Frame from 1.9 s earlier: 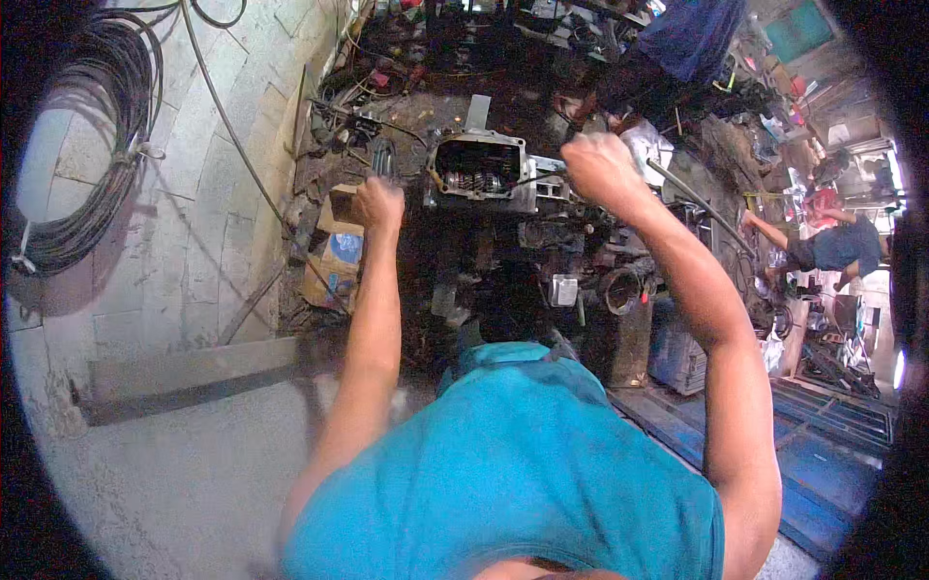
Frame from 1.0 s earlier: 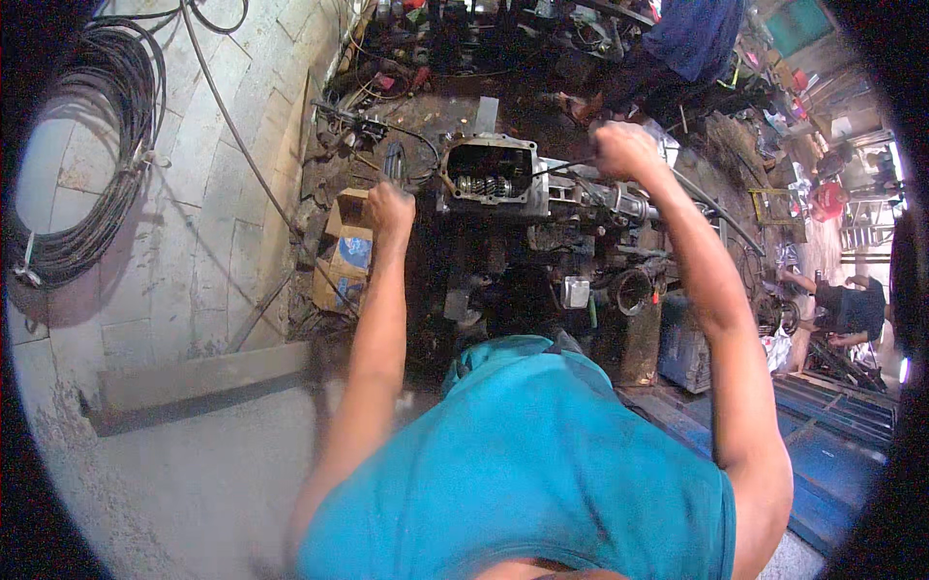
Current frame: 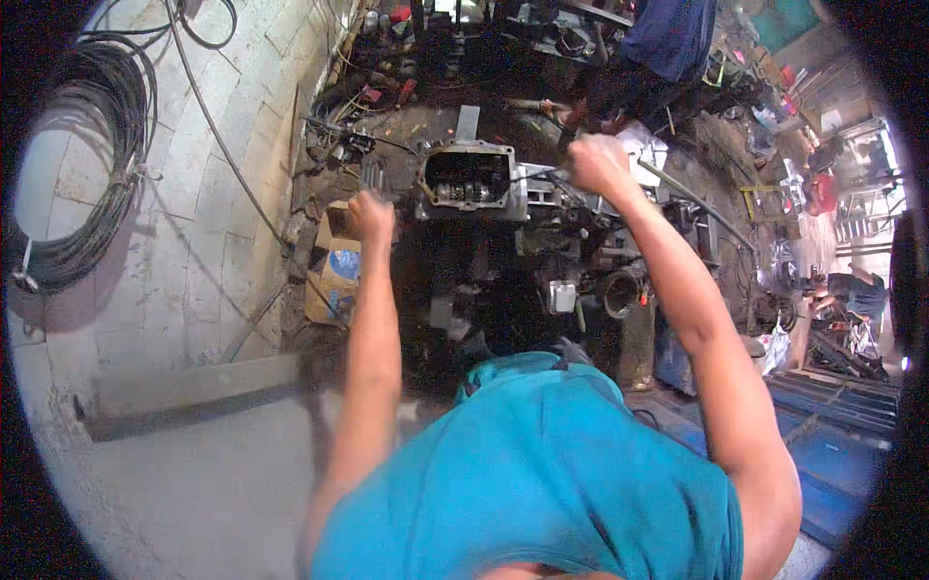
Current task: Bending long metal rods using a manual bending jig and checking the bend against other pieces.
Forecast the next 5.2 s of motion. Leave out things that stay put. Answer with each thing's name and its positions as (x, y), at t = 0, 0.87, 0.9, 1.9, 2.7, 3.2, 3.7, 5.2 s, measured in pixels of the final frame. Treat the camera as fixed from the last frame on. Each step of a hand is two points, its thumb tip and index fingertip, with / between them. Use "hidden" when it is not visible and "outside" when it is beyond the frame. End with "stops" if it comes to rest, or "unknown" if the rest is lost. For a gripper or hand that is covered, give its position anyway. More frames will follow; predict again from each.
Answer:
thin dark metal stick: (543, 173) (697, 291) (695, 296) (681, 296) hidden hidden hidden hidden
spoked pulley wheel: (372, 184) (386, 202) stops
left hand: (375, 198)/(368, 206) (581, 310)/(582, 311) (585, 308)/(585, 308) (597, 305)/(584, 298) (597, 304)/(581, 301) (602, 303)/(591, 302) (589, 309)/(569, 304) (590, 307)/(569, 301)
right hand: (584, 159)/(585, 154) (705, 321)/(701, 330) (703, 329)/(699, 338) (690, 290)/(690, 286) (723, 233)/(721, 223) (725, 233)/(724, 228) (720, 232)/(721, 228) (726, 233)/(729, 225)

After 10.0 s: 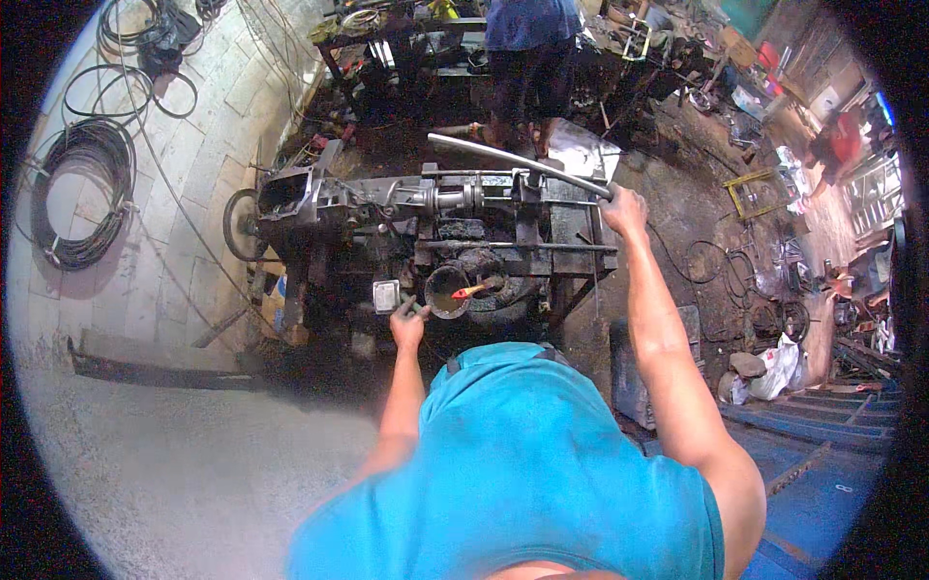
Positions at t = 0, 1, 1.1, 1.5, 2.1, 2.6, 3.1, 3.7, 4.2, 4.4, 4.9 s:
long silver vise handle bar: (525, 161) (527, 161) (525, 162) (526, 162) (531, 160) (563, 160) (594, 167) (614, 166) (634, 172) (633, 168) (658, 182)
left hand: (429, 308)/(413, 298) (429, 310)/(415, 299) (428, 310)/(415, 298) (416, 306)/(413, 299) (416, 313)/(416, 305) (420, 328)/(417, 332) (397, 331)/(381, 339) (455, 144)/(464, 147) (493, 129)/(506, 131) (504, 125)/(508, 130) (508, 357)/(520, 358)
right hand: (604, 200)/(609, 192) (607, 201)/(613, 195) (607, 201)/(612, 194) (608, 202)/(612, 195) (610, 199)/(619, 199) (638, 211)/(647, 207) (661, 210)/(667, 204) (666, 214)/(667, 206) (670, 221)/(671, 216) (673, 219)/(672, 215) (673, 116)/(684, 87)

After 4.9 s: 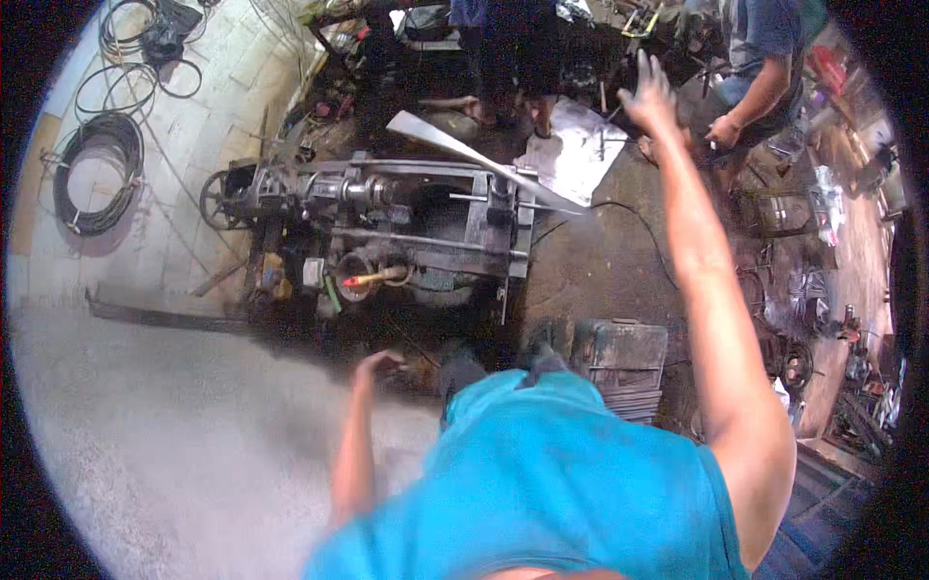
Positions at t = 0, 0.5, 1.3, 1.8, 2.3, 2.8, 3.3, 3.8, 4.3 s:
dark steel rod with threaded ends: (511, 203) (511, 203) (511, 202) (570, 218) (698, 207) (726, 227) (662, 232) (515, 229) (503, 247)
left hand: (382, 345)/(398, 349) (351, 332)/(367, 331) (352, 360)/(366, 359) (349, 305)/(362, 305) (509, 138)/(564, 130) (516, 106)/(585, 80) (571, 190)/(570, 150) (452, 165)/(483, 158) (536, 203)/(549, 212)
right hand: (629, 98)/(645, 61) (647, 180)/(648, 184) (522, 200)/(515, 202) (581, 216)/(575, 219) (718, 218)/(708, 216) (744, 236)/(729, 223) (649, 205)/(617, 187) (673, 194)/(627, 132) (679, 293)/(674, 268)

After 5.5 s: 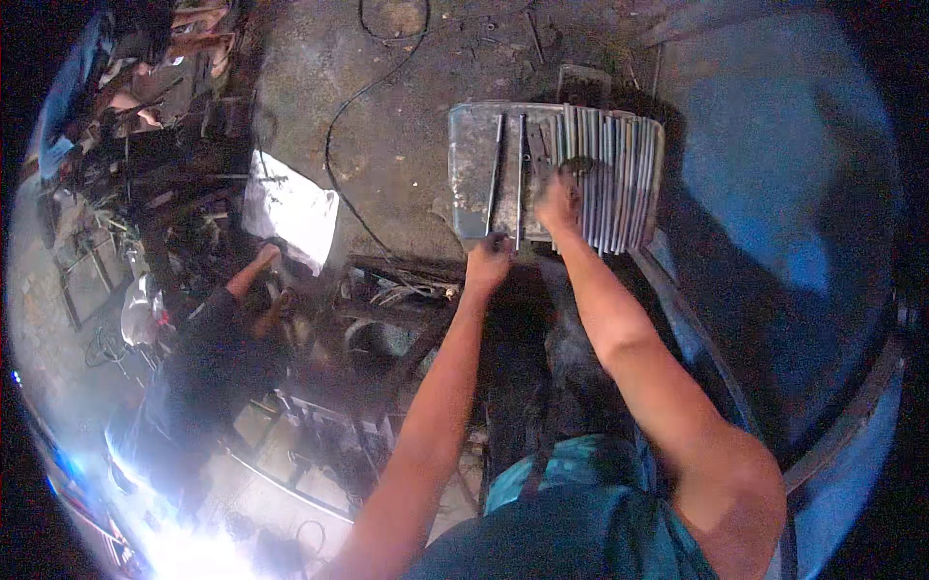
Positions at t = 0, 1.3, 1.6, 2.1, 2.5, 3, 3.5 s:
dark steel rod with threaded ends: (496, 177) (449, 353) hidden hidden hidden hidden hidden
plain brownish steel rod: (557, 162) (303, 406) (276, 546) outside (304, 572) (291, 557) (264, 530)
left hand: (503, 240)/(497, 239) (311, 410)/(316, 386) (284, 558)/(284, 555) outside outside/(310, 569) outside/(296, 575) (310, 566)/(284, 544)
right hand: (536, 190)/(546, 174) (372, 416)/(370, 396) (226, 558)/(218, 538) outside outside (206, 557)/(221, 561) (172, 466)/(187, 474)

